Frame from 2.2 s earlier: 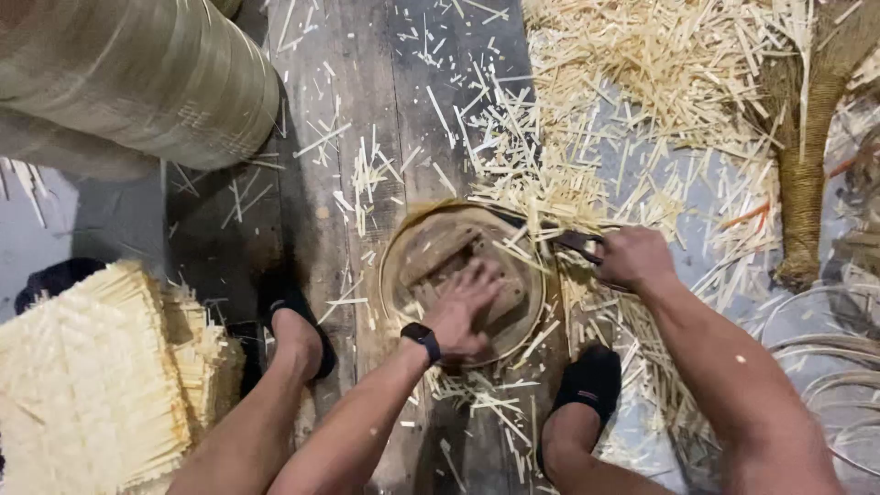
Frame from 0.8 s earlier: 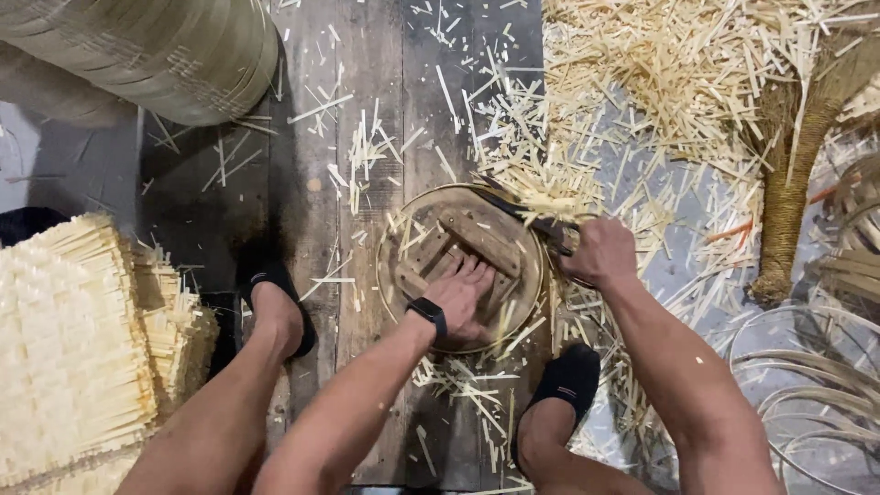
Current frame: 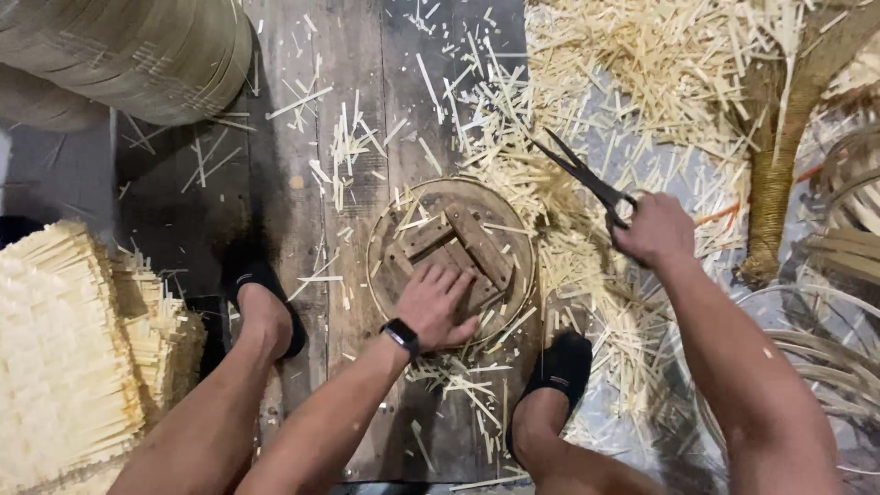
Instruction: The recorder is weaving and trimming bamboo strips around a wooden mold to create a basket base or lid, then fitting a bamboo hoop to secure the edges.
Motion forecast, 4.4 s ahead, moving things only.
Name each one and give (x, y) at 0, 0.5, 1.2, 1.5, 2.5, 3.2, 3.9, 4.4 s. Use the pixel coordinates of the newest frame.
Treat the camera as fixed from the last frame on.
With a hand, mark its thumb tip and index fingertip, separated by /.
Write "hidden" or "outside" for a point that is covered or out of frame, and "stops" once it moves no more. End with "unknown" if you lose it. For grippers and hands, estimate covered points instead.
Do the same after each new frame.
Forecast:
large black scissors: (598, 188) (560, 250) (534, 217) (581, 200) (621, 219) stops
round wooden mold: (451, 263) (465, 264) (452, 272) (456, 272) (459, 276) (454, 258) (422, 276) (523, 284)
shallow round bamboo basket: (451, 263) (469, 264) (458, 270) (462, 269) (464, 275) (454, 259) (448, 267) (398, 11)
left hand: (473, 320)/(464, 271) (506, 310)/(488, 267) (439, 322)/(474, 293) (461, 315)/(478, 294) (398, 218)/(391, 218) (421, 334)/(414, 336) (382, 330)/(393, 327) (401, 185)/(412, 187)
right hand: (619, 229)/(639, 226) (577, 293)/(597, 286) (561, 241)/(584, 234) (601, 227)/(620, 235) (530, 308)/(538, 311) (519, 302)/(526, 306) (429, 295)/(438, 243) (552, 344)/(548, 280)

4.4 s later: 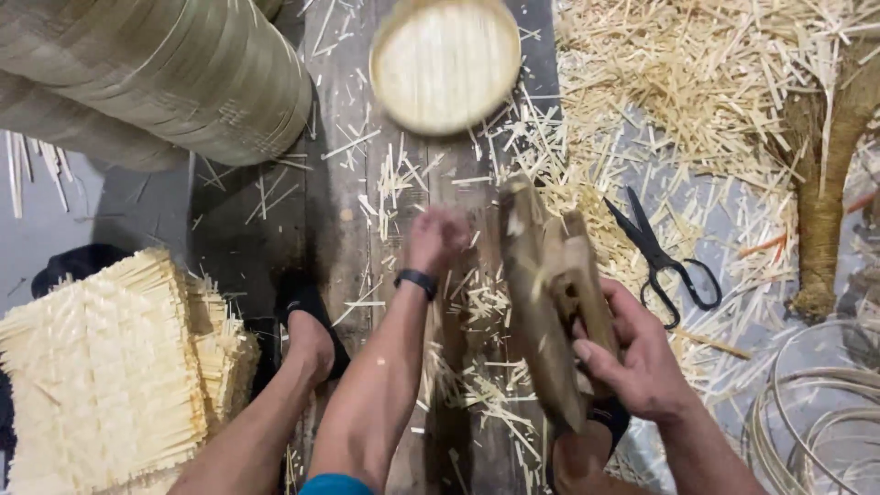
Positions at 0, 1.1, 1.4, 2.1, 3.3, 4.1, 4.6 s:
round wooden mold: (553, 302) (478, 279) (471, 272) (471, 272) (471, 272) hidden hidden
shallow round bamboo basket: (445, 60) (413, 11) hidden hidden hidden hidden hidden
square woven bamboo mat: (99, 371) (103, 367) (80, 392) (440, 255) (506, 277) (485, 274) (480, 269)
left hand: (441, 209)/(450, 212) (152, 318)/(147, 329) (96, 351)/(93, 371) (443, 362)/(442, 345) (491, 331)/(492, 335) (481, 331)/(479, 275) (492, 335)/(489, 278)
right hand: (580, 356)/(577, 297) (513, 354)/(527, 378) (530, 341)/(536, 360) (603, 258)/(549, 264) (474, 311)/(474, 268) (487, 244)/(478, 225) (820, 347)/(856, 338)

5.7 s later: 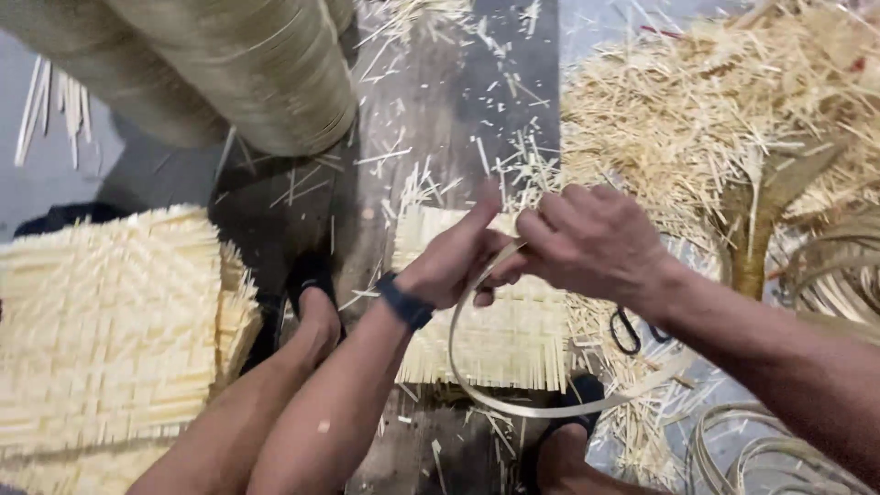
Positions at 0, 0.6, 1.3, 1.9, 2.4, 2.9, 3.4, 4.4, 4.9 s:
square woven bamboo mat: (481, 300) (481, 300) (481, 300) (481, 300) (481, 300) (481, 300) (481, 300) (481, 265) (482, 269)
thin bamboo hoop: (584, 309) (586, 331) (518, 221) (481, 263) (478, 271) stops
left hand: (485, 190)/(513, 253) (470, 194)/(495, 261) (392, 179)/(395, 204) (404, 269)/(397, 270) (400, 275)/(396, 269) (407, 277)/(402, 265) (406, 274)/(403, 265) (477, 199)/(470, 210) (463, 196)/(452, 212)
right hand: (509, 261)/(552, 235) (501, 272)/(539, 255) (647, 186)/(608, 207) (553, 260)/(559, 253) (546, 275)/(551, 270) (555, 279)/(562, 276) (550, 279)/(554, 278) (494, 202)/(491, 207) (524, 224)/(523, 246)

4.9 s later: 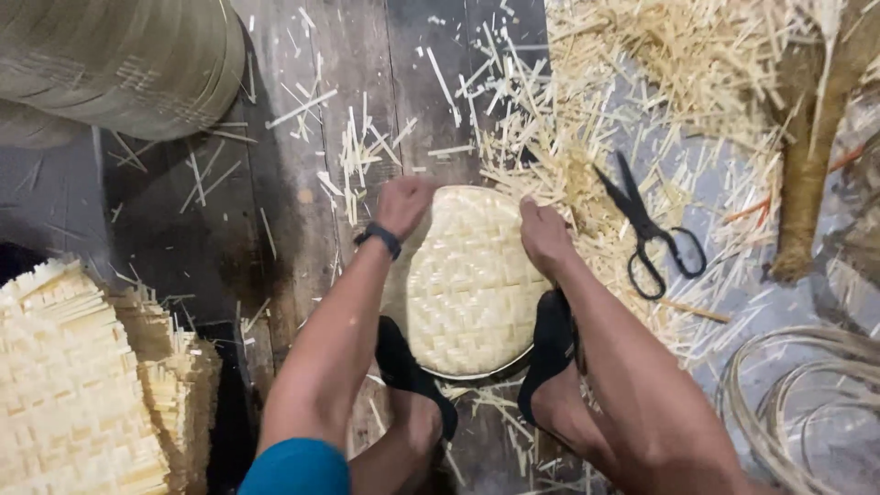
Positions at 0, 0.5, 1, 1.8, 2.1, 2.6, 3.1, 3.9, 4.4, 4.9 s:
large black scissors: (646, 230) (646, 230) (646, 230) (646, 230) (633, 239) (631, 269) (633, 292) (563, 260) (539, 241) (550, 253)
round wooden mold: hidden hidden hidden (475, 290) (471, 303) (468, 294) (468, 298) (468, 301) (473, 301) (458, 299)
square woven bamboo mat: (474, 282) (461, 283) (461, 283) (475, 293) (472, 307) (468, 296) (468, 299) (468, 303) (473, 303) (458, 300)
thin bamboo hoop: (474, 283) (461, 286) (461, 286) (475, 293) (471, 307) (468, 296) (467, 299) (468, 302) (472, 303) (458, 299)
left hand: (433, 175)/(424, 195) (354, 222)/(359, 231) (330, 263)/(339, 282) (342, 259)/(377, 255) (467, 267)/(402, 248) (524, 299)/(507, 250) (527, 306)/(509, 254) (520, 314)/(504, 255) (511, 337)/(517, 275) (521, 304)/(465, 265)
right hand: (526, 201)/(529, 223) (583, 190)/(595, 191) (636, 296)/(643, 311) (595, 275)/(556, 273) (652, 272)/(682, 246) (647, 310)/(627, 297) (614, 347)/(625, 341) (566, 288)/(609, 287) (564, 272)/(595, 256) (582, 293)/(610, 277)

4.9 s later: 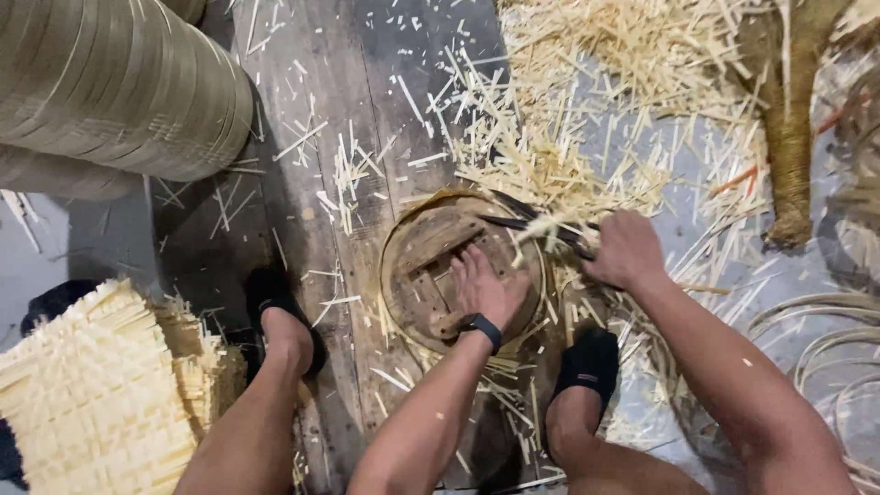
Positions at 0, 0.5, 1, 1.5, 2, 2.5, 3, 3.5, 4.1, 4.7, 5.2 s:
large black scissors: (553, 228) (549, 229) (553, 219) (637, 189) (561, 244) (555, 238) (552, 227) (542, 218) (544, 222) (539, 216) (533, 213)
left hand: (522, 275)/(468, 244) (517, 318)/(487, 260) (501, 333)/(495, 272) (505, 320)/(497, 275) (485, 257)/(468, 263) (499, 264)/(480, 256) (510, 289)/(475, 266) (498, 312)/(476, 266) (521, 262)/(454, 243) (521, 290)/(464, 248) (512, 315)/(476, 256)
right hand: (587, 262)/(615, 245) (559, 258)/(605, 245) (581, 241)/(607, 238) (648, 224)/(674, 219) (586, 271)/(608, 266) (570, 263)/(602, 239) (558, 251)/(597, 239) (568, 247)/(597, 236) (558, 256)/(595, 238) (575, 237)/(590, 231) (566, 233)/(585, 222)

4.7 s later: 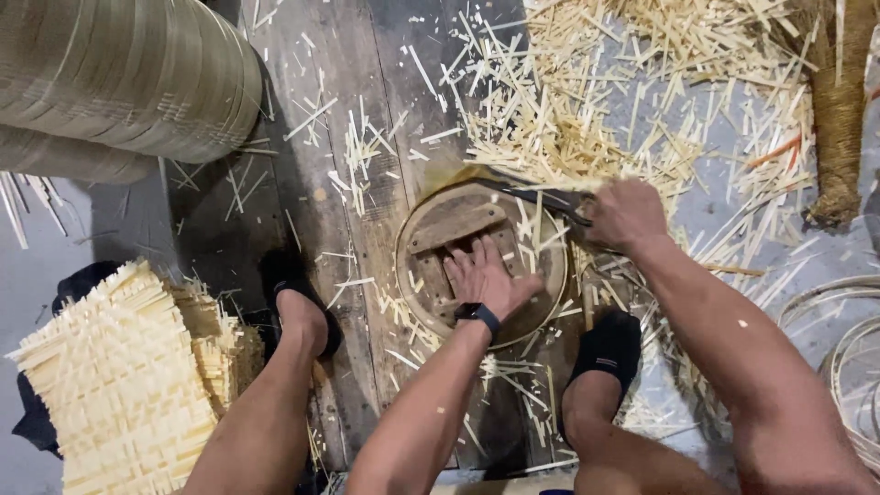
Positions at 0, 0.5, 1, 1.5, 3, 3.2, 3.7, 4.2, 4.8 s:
large black scissors: (561, 201) (554, 197) (562, 205) (548, 191) (582, 236) (623, 212) (659, 210) stops
round wooden mold: (481, 264) (484, 266) (485, 269) (487, 269) (493, 279) (492, 277) (495, 284) (493, 285) (485, 295)
square woven bamboo mat: (481, 264) (484, 266) (485, 269) (487, 269) (493, 279) (492, 277) (494, 285) (493, 287) (485, 295)
thin bamboo hoop: (481, 264) (484, 266) (485, 269) (487, 269) (493, 279) (492, 277) (494, 285) (493, 287) (485, 295)
left hand: (540, 279)/(481, 235) (530, 305)/(493, 243) (510, 323)/(505, 257) (497, 327)/(511, 267) (537, 287)/(507, 264) (528, 286)/(502, 262) (505, 191)/(486, 207) (495, 182)/(486, 192) (413, 254)/(407, 254)
right hand: (599, 223)/(617, 217) (590, 218)/(612, 207) (583, 226)/(616, 217) (571, 204)/(593, 179) (605, 258)/(637, 269) (639, 248)/(663, 254) (570, 259)/(579, 261) (569, 259)/(580, 265) (571, 296)/(584, 288)

